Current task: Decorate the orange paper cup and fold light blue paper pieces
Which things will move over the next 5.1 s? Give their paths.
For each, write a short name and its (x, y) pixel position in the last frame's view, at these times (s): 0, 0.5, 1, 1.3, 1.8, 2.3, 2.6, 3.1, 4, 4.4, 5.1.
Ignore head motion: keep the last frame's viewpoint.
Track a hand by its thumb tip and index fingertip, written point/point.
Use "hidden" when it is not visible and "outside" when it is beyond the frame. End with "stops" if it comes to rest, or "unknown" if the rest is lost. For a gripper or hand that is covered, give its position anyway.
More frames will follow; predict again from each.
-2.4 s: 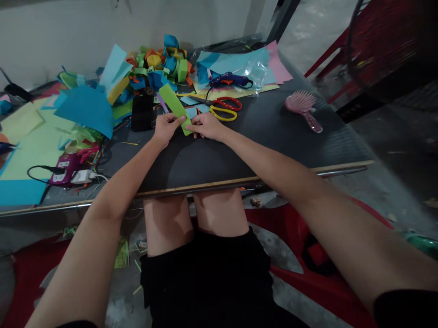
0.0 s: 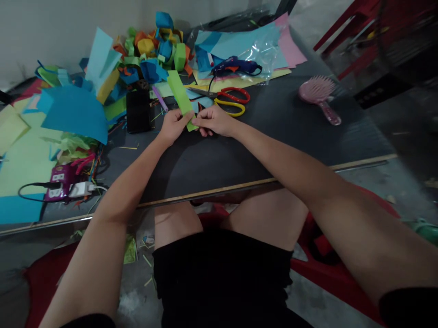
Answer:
lime green paper strip: (182, 100) (182, 104) (183, 105) (184, 108) (188, 114) (191, 124) (191, 130) (191, 135) (187, 123) (189, 121) (185, 118)
left hand: (195, 110)/(188, 123) (194, 114)/(187, 128) (197, 120)/(188, 131) (195, 120)/(191, 132) (194, 120)/(190, 131) (191, 116)/(187, 124) (190, 117)/(186, 127) (188, 117)/(185, 129) (185, 114)/(184, 122) (185, 113)/(184, 123) (181, 111)/(181, 119)
right hand: (188, 123)/(198, 129) (187, 119)/(198, 129) (190, 123)/(201, 132) (190, 126)/(199, 132) (189, 121)/(197, 125) (189, 121)/(197, 126) (186, 119)/(196, 124) (186, 112)/(194, 122) (184, 121)/(189, 123) (186, 115)/(192, 120) (183, 112)/(188, 121)

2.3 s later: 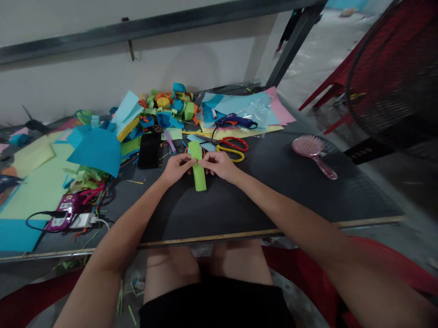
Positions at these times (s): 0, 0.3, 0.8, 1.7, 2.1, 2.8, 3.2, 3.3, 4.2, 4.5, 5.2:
lime green paper strip: (198, 166) (198, 171) (197, 176) (194, 164) (197, 162) (193, 160) (192, 157) (192, 158) (191, 149) (192, 150) (194, 152)
left hand: (199, 161)/(194, 165) (198, 161)/(194, 167) (196, 160)/(192, 169) (194, 157)/(192, 163) (193, 156)/(192, 164) (190, 153)/(189, 160) (193, 155)/(190, 160) (194, 155)/(190, 162) (194, 155)/(190, 162) (194, 155)/(191, 161) (197, 156)/(197, 155)
right hand: (197, 165)/(203, 168) (194, 162)/(203, 167) (194, 157)/(201, 164) (192, 163)/(196, 163) (194, 158)/(199, 161) (192, 155)/(196, 162) (191, 156)/(195, 162) (191, 157)/(197, 163) (192, 159)/(196, 163) (193, 157)/(197, 163) (195, 158)/(201, 158)

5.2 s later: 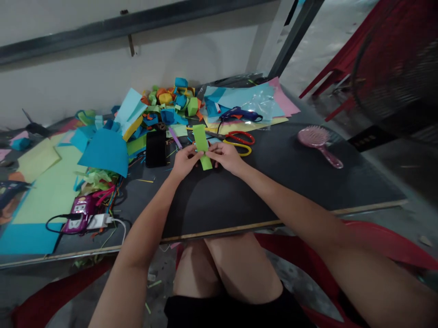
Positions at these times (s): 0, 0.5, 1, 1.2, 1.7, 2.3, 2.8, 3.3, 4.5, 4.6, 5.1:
lime green paper strip: (202, 148) (206, 152) (204, 155) (204, 157) (202, 154) (203, 162) (206, 163) (206, 161) (206, 158) stops
left hand: (204, 152)/(204, 151) (207, 154)/(207, 147) (204, 151)/(202, 156) (206, 157)/(207, 154) (203, 155)/(201, 153) (202, 168)/(195, 157) (204, 172)/(198, 172) (202, 170)/(200, 171) (193, 166)/(189, 166) (190, 166)/(188, 166) (187, 166)/(188, 165)
right hand: (203, 154)/(209, 153) (207, 156)/(213, 157) (203, 157)/(206, 157) (205, 156)/(202, 158) (208, 156)/(201, 155) (207, 161)/(210, 163) (209, 163)/(206, 157) (213, 168)/(211, 171) (214, 159)/(225, 159) (214, 158)/(225, 159) (194, 169)/(192, 166)

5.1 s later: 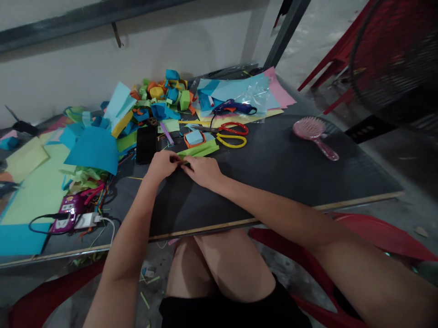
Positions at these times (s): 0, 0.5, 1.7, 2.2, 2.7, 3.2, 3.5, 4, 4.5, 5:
lime green paper strip: (197, 151) (197, 154) (208, 168) (209, 171) (202, 178) (188, 186) (191, 167) (197, 164) stops
left hand: (178, 163)/(180, 161) (181, 164)/(180, 163) (185, 169)/(195, 174) (183, 166)/(194, 173) (185, 166)/(192, 169) (181, 161)/(191, 165) (189, 162)/(193, 162) (194, 169)/(192, 169) (186, 171)/(177, 173) (190, 168)/(189, 166)
right hand: (184, 166)/(183, 163) (191, 173)/(195, 157) (203, 157)/(196, 155) (200, 163)/(191, 160) (200, 159)/(189, 156) (199, 172)/(196, 176) (206, 170)/(203, 171) (204, 161)/(204, 163) (206, 161)/(206, 162) (204, 162)/(201, 162)

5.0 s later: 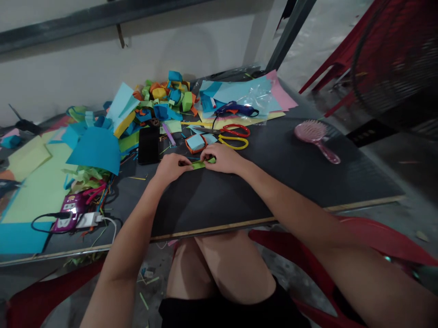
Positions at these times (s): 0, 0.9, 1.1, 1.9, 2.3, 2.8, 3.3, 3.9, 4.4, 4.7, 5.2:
lime green paper strip: (197, 165) (196, 161) (196, 161) (194, 161) (190, 163) (188, 163) (199, 167) (200, 167) (199, 166) (198, 165) (200, 173)
left hand: (193, 168)/(191, 167) (191, 168)/(193, 168) (189, 167)/(189, 168) (183, 168)/(178, 166) (190, 169)/(191, 162) (190, 185)/(178, 167) (191, 171)/(192, 173) (196, 167)/(193, 169) (186, 165)/(186, 161) (183, 163)/(185, 162) (188, 175)/(188, 175)
right hand: (207, 163)/(203, 163) (202, 165)/(201, 166) (202, 164)/(206, 164) (202, 157)/(212, 160) (200, 161)/(190, 161) (201, 179)/(193, 162) (208, 171)/(209, 171) (208, 165)/(207, 167) (211, 161)/(213, 162) (211, 162)/(207, 162) (209, 175)/(212, 172)

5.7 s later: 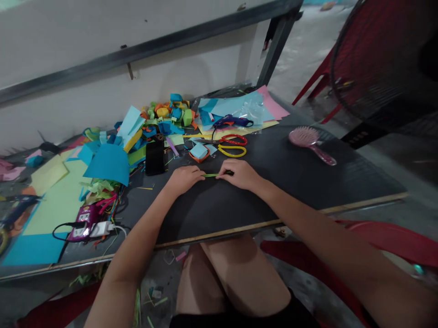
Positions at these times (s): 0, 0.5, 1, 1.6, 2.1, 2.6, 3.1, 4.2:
lime green paper strip: (207, 176) (200, 170) (192, 165) (184, 149) (175, 160) (174, 161) (181, 160) (187, 160)
left hand: (204, 178)/(204, 175) (189, 168)/(191, 168) (185, 167)/(181, 170) (167, 153)/(168, 158) (186, 159)/(186, 168) (170, 152)/(167, 166) (161, 150)/(163, 157) (191, 164)/(195, 165)
right hand: (215, 175)/(220, 178) (200, 167)/(198, 166) (203, 161)/(207, 164) (200, 156)/(199, 165) (191, 166)/(190, 176) (191, 167)/(190, 176) (194, 163)/(192, 173) (194, 164)/(201, 168)

